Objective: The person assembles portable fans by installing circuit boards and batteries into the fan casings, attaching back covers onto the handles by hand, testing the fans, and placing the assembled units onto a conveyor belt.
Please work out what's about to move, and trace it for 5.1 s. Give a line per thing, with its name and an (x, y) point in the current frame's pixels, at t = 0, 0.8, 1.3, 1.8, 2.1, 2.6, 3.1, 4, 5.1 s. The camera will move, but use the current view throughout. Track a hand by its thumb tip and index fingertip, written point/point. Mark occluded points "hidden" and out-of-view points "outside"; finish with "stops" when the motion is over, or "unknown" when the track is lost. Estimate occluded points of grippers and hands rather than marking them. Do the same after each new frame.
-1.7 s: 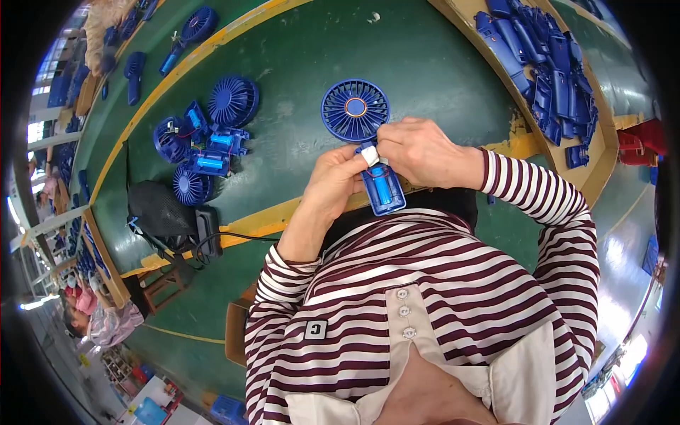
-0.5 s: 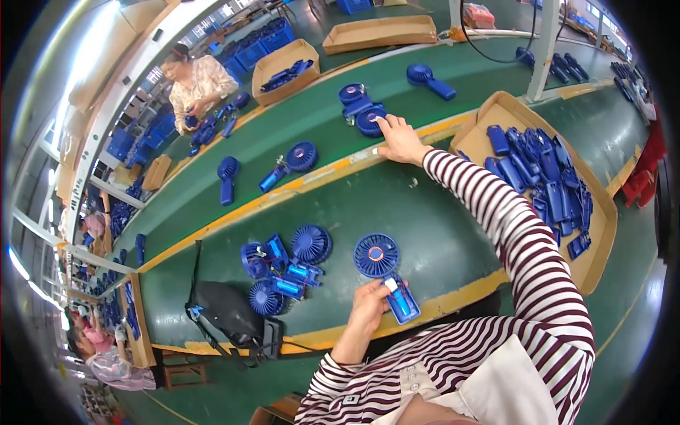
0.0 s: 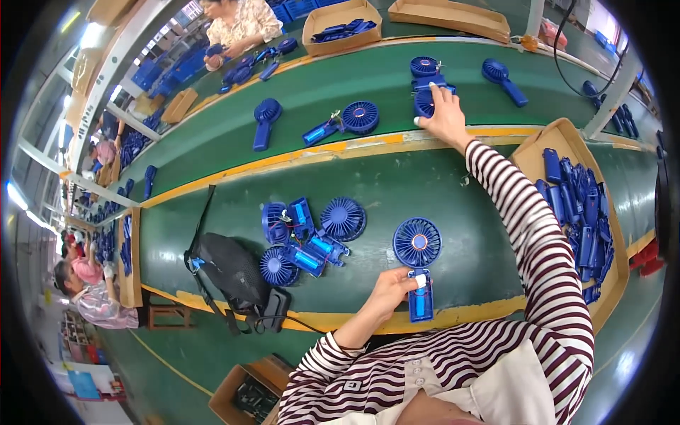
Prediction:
blue handheld fan: (419, 266) (441, 268) (441, 266) (439, 272) (441, 264) (442, 262) (420, 284) (413, 268) (428, 271)
blue handheld fan: (427, 100) (365, 197) stops
blue handheld fan: (426, 71) (448, 74) (441, 76) (303, 217) (332, 233) stops
blue handheld fan: (345, 122) (345, 122) (345, 122) (345, 122) (345, 122) (356, 127) (359, 192) stops
blue plastic handle cover: hidden hidden hidden hidden hidden hidden (545, 220) (537, 207) (477, 282)
left hand: (422, 281)/(428, 277) (442, 283)/(446, 282) (442, 280)/(447, 279) (442, 279)/(446, 279) (445, 277)/(449, 276) (445, 276)/(449, 272) (424, 265)/(427, 254) (414, 283)/(422, 281) (434, 281)/(440, 277)
right hand: (424, 120)/(436, 86) (428, 99)/(443, 81) (432, 100)/(434, 92) (320, 226)/(309, 206) (331, 152)/(333, 129) (361, 141)/(373, 103) (392, 253)/(399, 209) (542, 226)/(547, 214) (478, 303)/(490, 270)

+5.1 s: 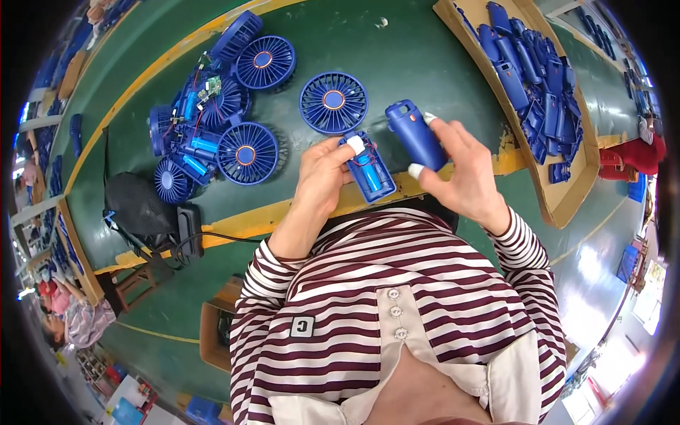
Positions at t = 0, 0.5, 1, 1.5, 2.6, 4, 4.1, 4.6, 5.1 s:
blue handheld fan: (346, 132) (326, 131) (326, 133) (330, 134) (339, 120) (345, 126) (345, 126) (347, 129) (354, 129)
blue plastic handle cover: (415, 135) (370, 166) (358, 165) (360, 168) (372, 164) (375, 166) (376, 166) stops
left hand: (357, 143)/(365, 138) (333, 126)/(357, 132) (341, 128)/(362, 134) (358, 137)/(369, 138) (356, 142)/(363, 127) (364, 157)/(362, 132) (365, 157)/(362, 131) (371, 163)/(364, 128) (369, 161)/(369, 141)
right hand: (423, 165)/(432, 120) (384, 197)/(390, 146) (372, 194)/(376, 147) (375, 198)/(378, 151) (362, 171)/(358, 160) (362, 177)/(360, 170) (363, 176)/(361, 167) (368, 181)/(365, 163) (366, 181)/(363, 165)

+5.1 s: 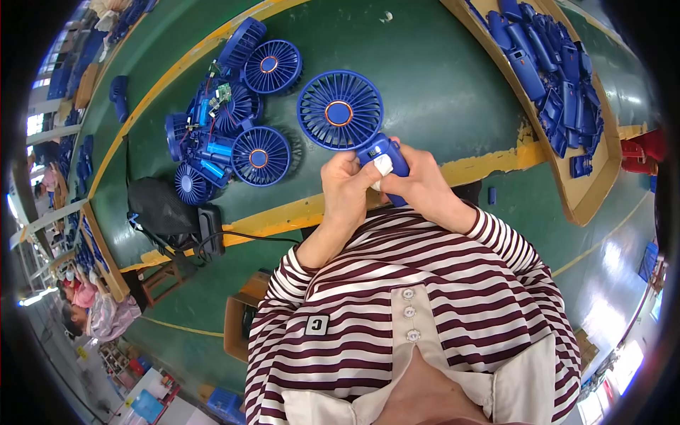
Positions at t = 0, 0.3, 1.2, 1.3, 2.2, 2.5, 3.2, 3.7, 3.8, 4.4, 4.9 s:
blue handheld fan: (356, 134) (348, 119) outside outside outside outside hidden hidden hidden hidden hidden
blue handheld fan: (237, 51) (237, 51) (237, 51) (237, 51) (195, 63) (345, 54) (450, 91) (445, 113) (431, 125) (377, 130) (362, 127)
blue plastic handle cover: (388, 170) (385, 156) outside outside outside outside hidden hidden hidden hidden hidden
left hand: (382, 161)/(381, 141) (373, 143)/(374, 121) (363, 170)/(365, 159) (360, 169)/(363, 158) (360, 168)/(365, 157) (358, 168)/(362, 158) (367, 131)/(363, 100) (354, 148)/(372, 130) (348, 140)/(367, 129) (381, 171)/(379, 150) (367, 142)/(371, 146)
right hand: (380, 181)/(377, 164) (384, 170)/(376, 155) outside (281, 1)/outside (206, 61)/(222, 4) (380, 58)/(394, 12) (497, 85)/(498, 62) (511, 98)/(493, 64) (496, 108)/(476, 69) (398, 91)/(383, 69) (392, 85)/(388, 64)

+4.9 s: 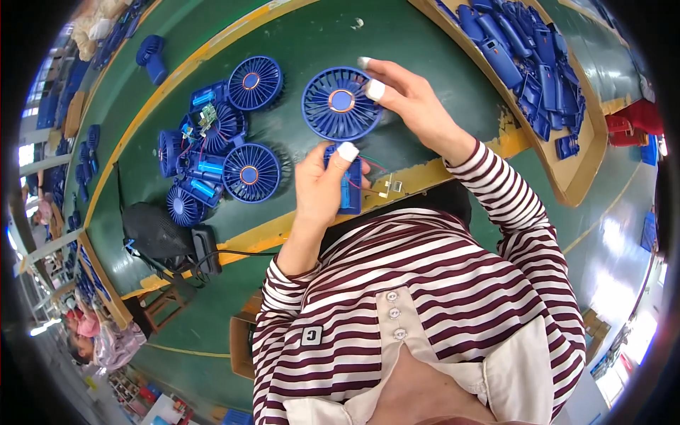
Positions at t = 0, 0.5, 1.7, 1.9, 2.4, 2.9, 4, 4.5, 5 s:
blue handheld fan: (343, 134) (355, 137) (346, 129) (352, 134) (359, 137) (360, 135) (363, 136) stops
left hand: (349, 148)/(354, 152) (355, 142)/(365, 148) (338, 142)/(353, 135) (337, 145)/(353, 139) (338, 143)/(357, 140) (344, 144)/(359, 142) (367, 166)/(371, 149) (370, 166)/(373, 146) (365, 157)/(374, 152)
right hand: (368, 89)/(363, 70) (381, 168)/(373, 150) (377, 168)/(372, 165) (380, 159)/(373, 154) (382, 146)/(372, 137) (388, 148)/(374, 139) (384, 165)/(375, 150) (387, 164)/(377, 151) (387, 164)/(382, 155)

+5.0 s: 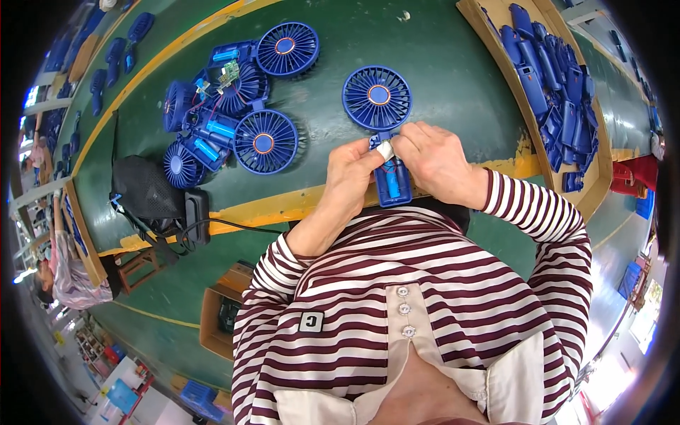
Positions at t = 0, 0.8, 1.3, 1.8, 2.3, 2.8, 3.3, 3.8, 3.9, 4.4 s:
blue handheld fan: (384, 130) (423, 116) (416, 95) (412, 121) (413, 121) (378, 123) (362, 121) (350, 124) stops
blue plastic handle cover: (532, 90) (532, 90) (532, 90) (532, 90) (521, 80) (543, 75) (405, 159) (388, 158) stops
left hand: (385, 148)/(395, 145) (384, 142)/(392, 135) (363, 131)/(366, 127) (366, 135)/(376, 133) (371, 135)/(380, 131) (377, 139)/(388, 133) (364, 119)/(384, 123) (357, 114)/(385, 120) (363, 115)/(387, 123) (385, 127)/(394, 130)
right hand: (406, 159)/(404, 149) (411, 147)/(407, 139) (407, 170)/(391, 137) (515, 118)/(516, 99) (525, 103)/(534, 92) (539, 98)/(553, 75) (414, 180)/(421, 138) (394, 179)/(407, 140) stops

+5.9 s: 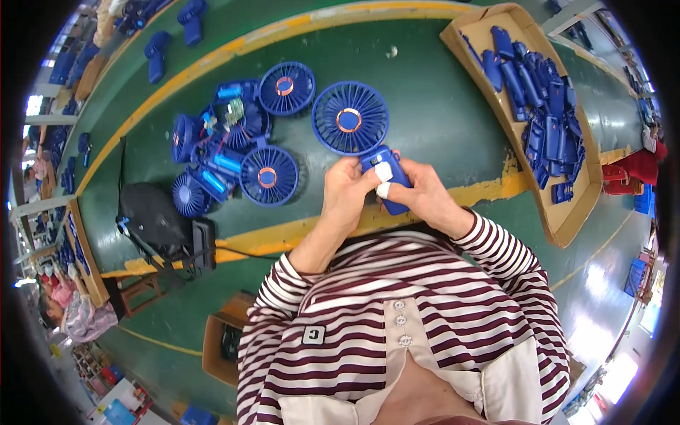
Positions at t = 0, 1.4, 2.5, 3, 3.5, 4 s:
blue handheld fan: (271, 89) (313, 128) (459, 136) (399, 142) (373, 145) (348, 143)
blue handheld fan: (363, 142) outside hidden hidden hidden hidden
blue plastic handle cover: (388, 182) outside hidden hidden hidden hidden
left hand: (383, 167)/(383, 147) (352, 175)/(354, 161) (380, 116)/(377, 107) (380, 172)/(384, 160) (380, 161)/(379, 161) (349, 144)/(357, 155)
right hand: (385, 186)/(380, 178) (331, 133)/(321, 77) (481, 157)/(499, 105) (413, 81)/(402, 83) (372, 88)/(369, 86) (408, 159)/(408, 138)

